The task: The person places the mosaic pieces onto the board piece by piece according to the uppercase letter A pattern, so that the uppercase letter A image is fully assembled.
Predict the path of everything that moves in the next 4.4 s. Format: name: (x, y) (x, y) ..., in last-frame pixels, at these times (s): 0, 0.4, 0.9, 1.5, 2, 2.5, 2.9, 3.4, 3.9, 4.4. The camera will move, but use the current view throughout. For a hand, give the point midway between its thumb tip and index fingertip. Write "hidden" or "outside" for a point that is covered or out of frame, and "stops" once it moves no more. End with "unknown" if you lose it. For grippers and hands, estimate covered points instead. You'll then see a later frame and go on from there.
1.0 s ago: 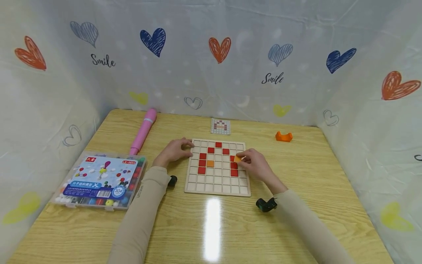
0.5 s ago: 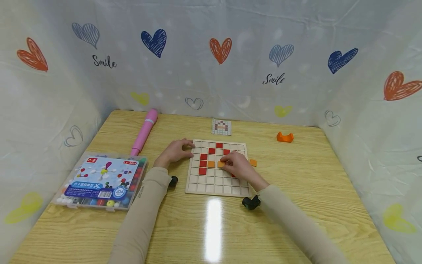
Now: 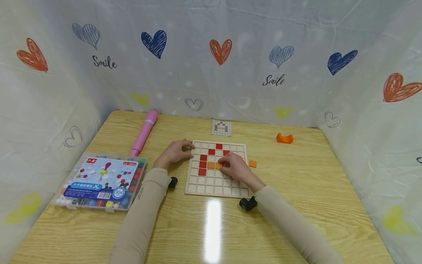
orange square mosaic tile: (253, 164) (253, 164) (253, 164) (253, 164) (253, 164) (253, 163) (254, 163) (254, 164) (244, 159) hidden
right hand: (217, 166) (217, 166) (224, 165) (259, 165) (258, 163) (253, 163) (254, 164) (252, 164) (242, 161) unknown

